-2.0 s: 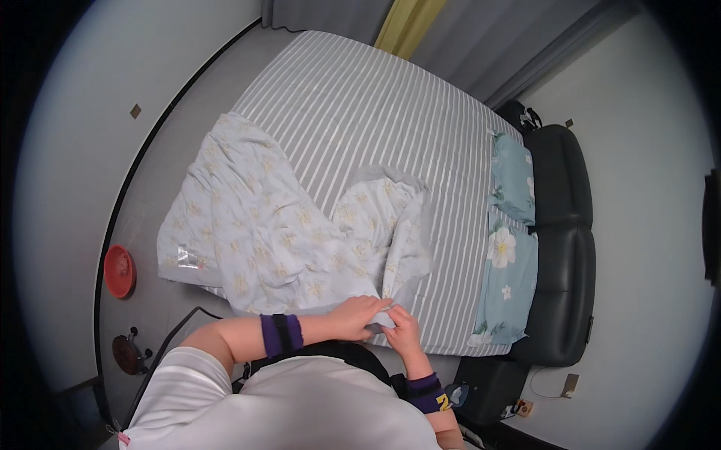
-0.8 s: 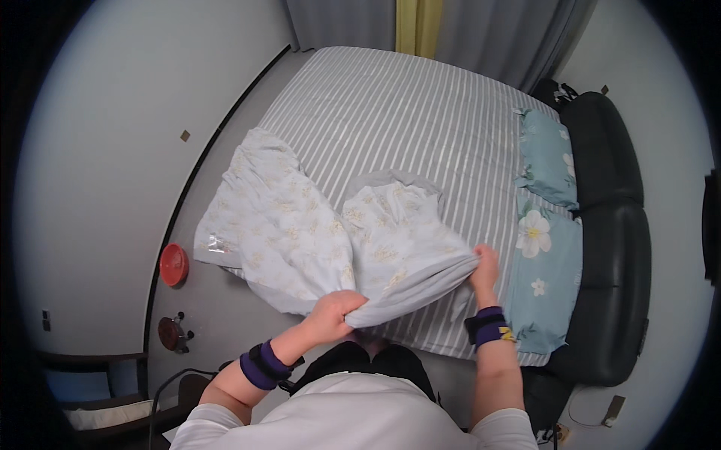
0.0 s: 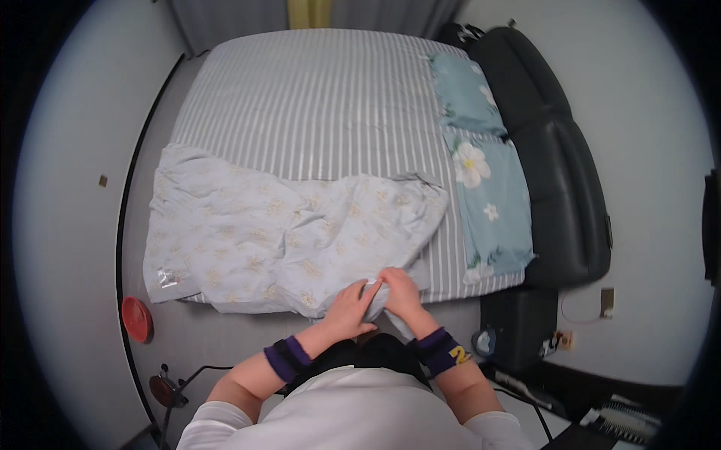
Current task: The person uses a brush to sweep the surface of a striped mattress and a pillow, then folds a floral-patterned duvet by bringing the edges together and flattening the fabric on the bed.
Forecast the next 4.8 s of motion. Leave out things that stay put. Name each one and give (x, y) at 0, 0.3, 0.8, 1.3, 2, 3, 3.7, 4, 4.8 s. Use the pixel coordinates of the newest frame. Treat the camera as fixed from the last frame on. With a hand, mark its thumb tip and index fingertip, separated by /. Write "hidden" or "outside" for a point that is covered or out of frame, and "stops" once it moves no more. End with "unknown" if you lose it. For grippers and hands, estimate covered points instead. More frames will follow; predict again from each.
white floral duvet with grey border: (299, 234) (311, 238) (363, 230) (384, 224) (403, 237) (434, 228) (442, 214) (476, 180) (473, 176)
left hand: (373, 324)/(378, 289) (378, 303)/(389, 288) (403, 276)/(406, 269) (400, 299)/(398, 288) (452, 314)/(447, 293) (506, 293)/(501, 283) (502, 306)/(501, 305) (540, 279)/(537, 275) (531, 229)/(526, 224)
right hand: (385, 288)/(385, 280) (393, 303)/(392, 290) (423, 266)/(413, 278) (430, 253)/(415, 260) (495, 281)/(495, 262) (470, 225)/(457, 225) (525, 153)/(510, 152) (565, 103)/(552, 100) (522, 170)/(520, 175)

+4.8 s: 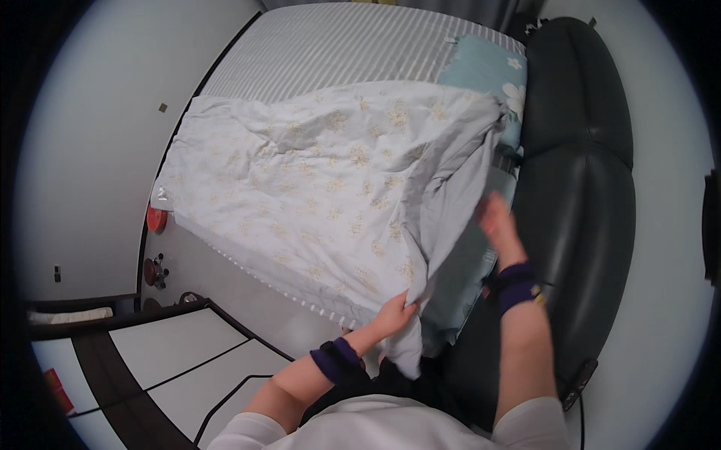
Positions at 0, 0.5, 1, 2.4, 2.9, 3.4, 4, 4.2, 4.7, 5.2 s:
white floral duvet with grey border: (338, 191) (348, 213) (336, 226) (298, 234) (291, 235) (290, 240) (292, 239) (287, 244) (299, 239) (308, 231)
left hand: (413, 302)/(416, 289) (434, 285)/(430, 275) (405, 344)/(421, 314) (365, 323)/(373, 308) (346, 316)/(357, 302) (355, 359)/(383, 348) (362, 347)/(381, 334) (332, 307)/(343, 294) (296, 305)/(303, 306) (308, 270)/(316, 278)
right hand: (482, 210)/(476, 217) (432, 314)/(429, 307) (437, 310)/(419, 306) (386, 346)/(397, 324) (372, 347)/(372, 334) (390, 352)/(388, 338) (388, 340)/(380, 339) (407, 351)/(396, 338) (497, 364)/(487, 345) (473, 372)/(464, 344)

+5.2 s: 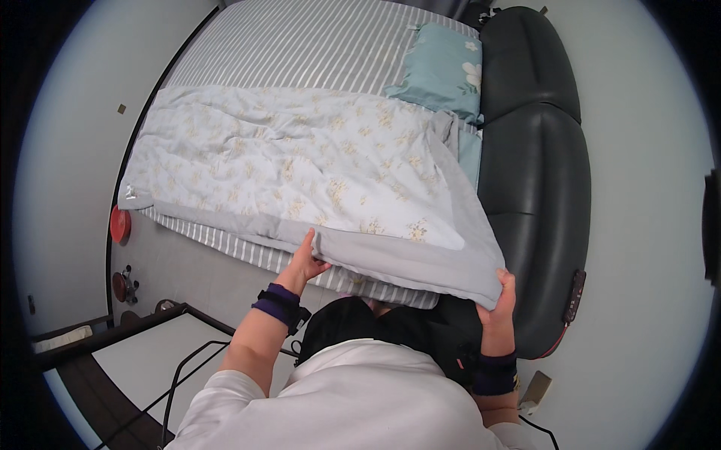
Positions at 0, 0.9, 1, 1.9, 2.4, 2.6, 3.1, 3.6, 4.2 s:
white floral duvet with grey border: (321, 180) (330, 152) (335, 143) (352, 198) (345, 192) (361, 187) (350, 182) (382, 220) (364, 205)
left hand: (312, 229)/(316, 241) (302, 186)/(305, 185) (284, 156)/(289, 147) (276, 273)/(283, 270) (293, 282)/(292, 271) (384, 308)/(390, 266) (394, 293)/(414, 278) (421, 376)/(435, 359) (407, 309)/(421, 298)
right hand: (502, 271)/(485, 254) (521, 212)/(507, 207) (557, 184)/(550, 178) (467, 324)/(460, 321) (460, 304)/(450, 300) (446, 283)/(437, 281) (440, 214)/(426, 220) (462, 305)/(468, 277) (430, 325)/(435, 292)

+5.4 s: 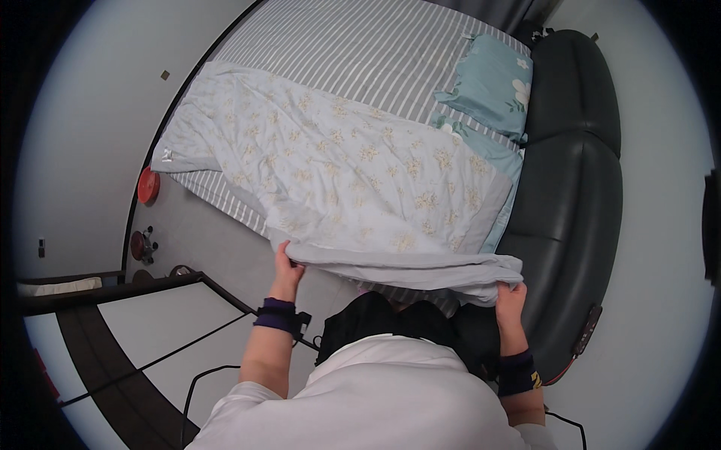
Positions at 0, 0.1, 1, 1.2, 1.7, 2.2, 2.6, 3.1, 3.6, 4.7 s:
white floral duvet with grey border: (338, 180) (337, 181) (395, 162) (388, 167) (392, 175) (412, 174) (394, 179) (355, 164) (279, 148) (239, 131)
left hand: (286, 239)/(294, 235) (261, 228)/(266, 221) (335, 113)/(330, 127) (359, 92)/(357, 103) (364, 223)/(355, 232) (408, 224)/(408, 226) (405, 266)/(404, 269) (357, 260)/(358, 260) (255, 246)/(258, 245) (217, 190)/(223, 195)
right hand: (497, 278)/(498, 271) (495, 282)/(495, 273) (511, 226)/(507, 225) (513, 191)/(509, 191) (458, 257)/(472, 262) (500, 250)/(509, 244) (485, 281)/(498, 277) (481, 281)/(501, 273) (343, 244)/(349, 236) (266, 174)/(264, 177)

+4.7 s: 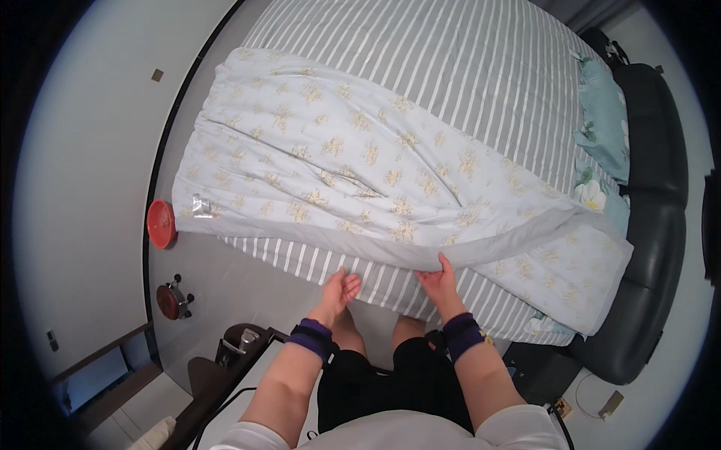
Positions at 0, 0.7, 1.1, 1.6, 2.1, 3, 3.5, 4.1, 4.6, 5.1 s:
white floral duvet with grey border: (389, 186) (367, 136) (392, 159) (392, 159) (256, 117) (182, 87) (175, 77) (186, 76) (125, 51) (169, 79)
left hand: (341, 270)/(346, 272) (279, 103)/(281, 104) (279, 171)/(282, 165) (215, 200)/(218, 193) (189, 209)/(186, 184) (151, 130)/(155, 126) (149, 121)/(157, 114) (205, 62)/(215, 68) outside (208, 25)/(218, 26)
right hand: (441, 254)/(429, 252) (480, 172)/(473, 174) (387, 205)/(380, 205) (260, 187)/(269, 186) (205, 181)/(211, 190) (143, 139)/(165, 130) (156, 126)/(165, 123) (102, 122)/(130, 111) (45, 194)/(55, 179) (92, 209)/(104, 215)

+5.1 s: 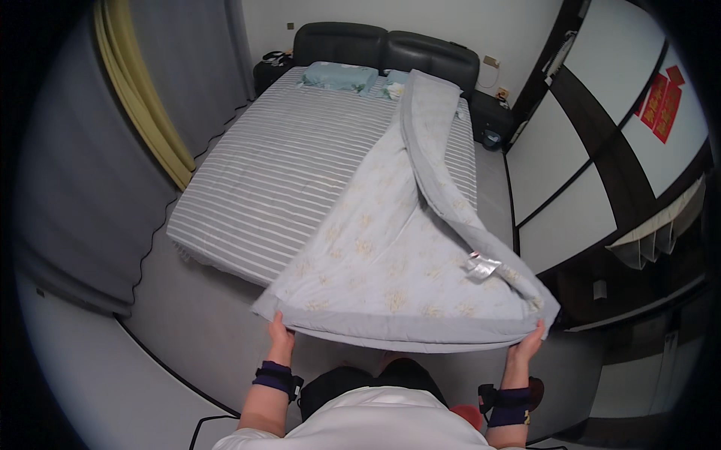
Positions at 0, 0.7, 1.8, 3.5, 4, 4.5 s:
white floral duvet with grey border: (411, 236) (409, 256) (419, 245) (440, 240) (429, 226) (426, 218)
left hand: (278, 308)/(279, 303) (320, 334)/(320, 332) (351, 310)/(361, 296) (399, 305)/(396, 294) (392, 262)/(379, 256) (404, 225)/(395, 215)
right hand: (541, 320)/(533, 312) (509, 331)/(499, 327) (519, 311)/(510, 303) (536, 321)/(529, 318) (522, 341)/(514, 339) (488, 325)/(489, 327)

